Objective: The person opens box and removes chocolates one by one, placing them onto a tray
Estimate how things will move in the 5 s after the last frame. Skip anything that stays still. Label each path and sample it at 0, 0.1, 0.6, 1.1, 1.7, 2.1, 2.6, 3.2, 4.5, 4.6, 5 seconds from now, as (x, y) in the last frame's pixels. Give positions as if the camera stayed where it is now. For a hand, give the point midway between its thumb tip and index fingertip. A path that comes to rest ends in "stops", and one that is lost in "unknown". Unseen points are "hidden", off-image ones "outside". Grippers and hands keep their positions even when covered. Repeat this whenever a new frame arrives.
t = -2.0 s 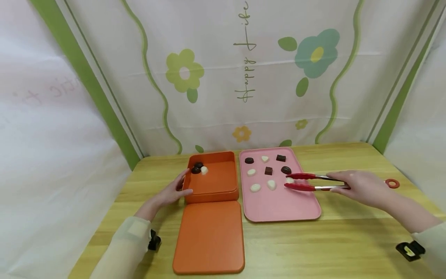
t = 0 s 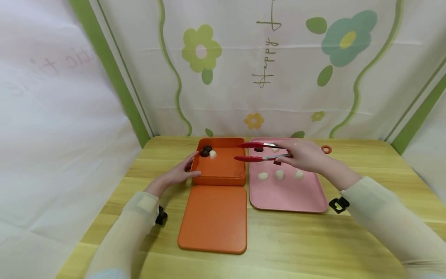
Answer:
red-tipped metal tongs: (272, 152) (267, 152) (249, 151) (238, 151) (236, 151) (235, 153) (236, 152) (244, 149) (298, 162) (301, 166) (306, 184)
white chocolate: (213, 154) (213, 154) (213, 154) (213, 154) (213, 154) (212, 156) (212, 155) (216, 152) (257, 160) (260, 164) (266, 182)
right hand: (275, 154) (268, 153) (251, 154) (241, 152) (239, 154) (238, 155) (238, 154) (246, 151) (304, 166) (307, 170) (313, 187)

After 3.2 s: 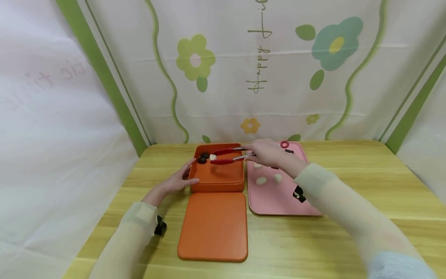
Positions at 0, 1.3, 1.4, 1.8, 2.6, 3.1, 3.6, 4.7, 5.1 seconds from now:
red-tipped metal tongs: (240, 153) (293, 165) (296, 169) (302, 186) (302, 194) (300, 185) (286, 166) (250, 152) (236, 155)
white chocolate: (213, 157) (254, 164) (257, 168) (263, 186) (265, 198) stops
right hand: (242, 156) (300, 168) (302, 172) (309, 189) (308, 197) (307, 188) (293, 170) (252, 153) (238, 156)

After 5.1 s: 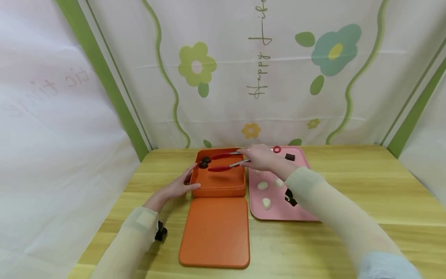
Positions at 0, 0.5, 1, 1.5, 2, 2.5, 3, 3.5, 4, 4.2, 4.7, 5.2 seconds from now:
red-tipped metal tongs: (237, 159) (228, 160) (226, 162) (228, 162) (239, 157) (255, 155) (278, 159) (300, 172) (314, 183) (316, 189) (324, 198) (328, 204)
dark oval chocolate: (203, 165) (203, 165) (204, 166) (205, 167) (211, 161) (223, 159) (239, 162) (259, 173) (272, 181) (274, 188) (282, 196) (285, 203)
right hand: (239, 160) (230, 162) (228, 164) (229, 164) (241, 159) (259, 158) (282, 161) (307, 176) (322, 187) (324, 193) (332, 202) (336, 207)

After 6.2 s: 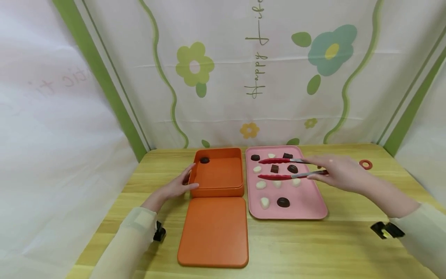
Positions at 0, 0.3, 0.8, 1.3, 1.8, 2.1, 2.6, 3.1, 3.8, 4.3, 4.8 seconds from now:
red-tipped metal tongs: (300, 168) (287, 161) (267, 154) (253, 149) (240, 151) (233, 153) (228, 155) (227, 156) (226, 158) (226, 158) (236, 153)
right hand: (307, 171) (293, 162) (271, 156) (255, 151) (242, 152) (233, 156) (229, 158) (227, 158) (227, 160) (228, 161) (238, 156)

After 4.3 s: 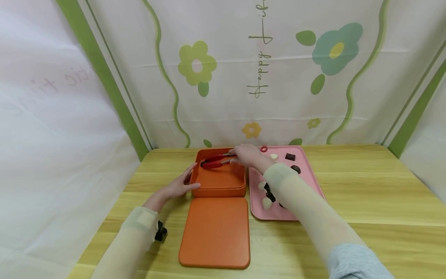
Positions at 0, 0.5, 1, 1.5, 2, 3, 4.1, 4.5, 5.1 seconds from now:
red-tipped metal tongs: (229, 158) (239, 153) (255, 147) (280, 154) (307, 165) (353, 193) (355, 205) (352, 195) (344, 175)
dark oval chocolate: (204, 164) (212, 159) (223, 151) (242, 158) (263, 166) (303, 189) (306, 202) stops
right hand: (230, 161) (240, 156) (257, 148) (285, 155) (315, 167) (363, 196) (364, 209) (361, 198) (355, 182)

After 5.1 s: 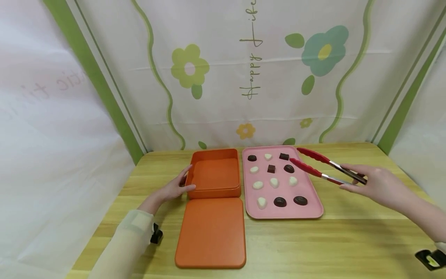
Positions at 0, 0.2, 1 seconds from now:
red-tipped metal tongs: (334, 173) (336, 169) (345, 172)

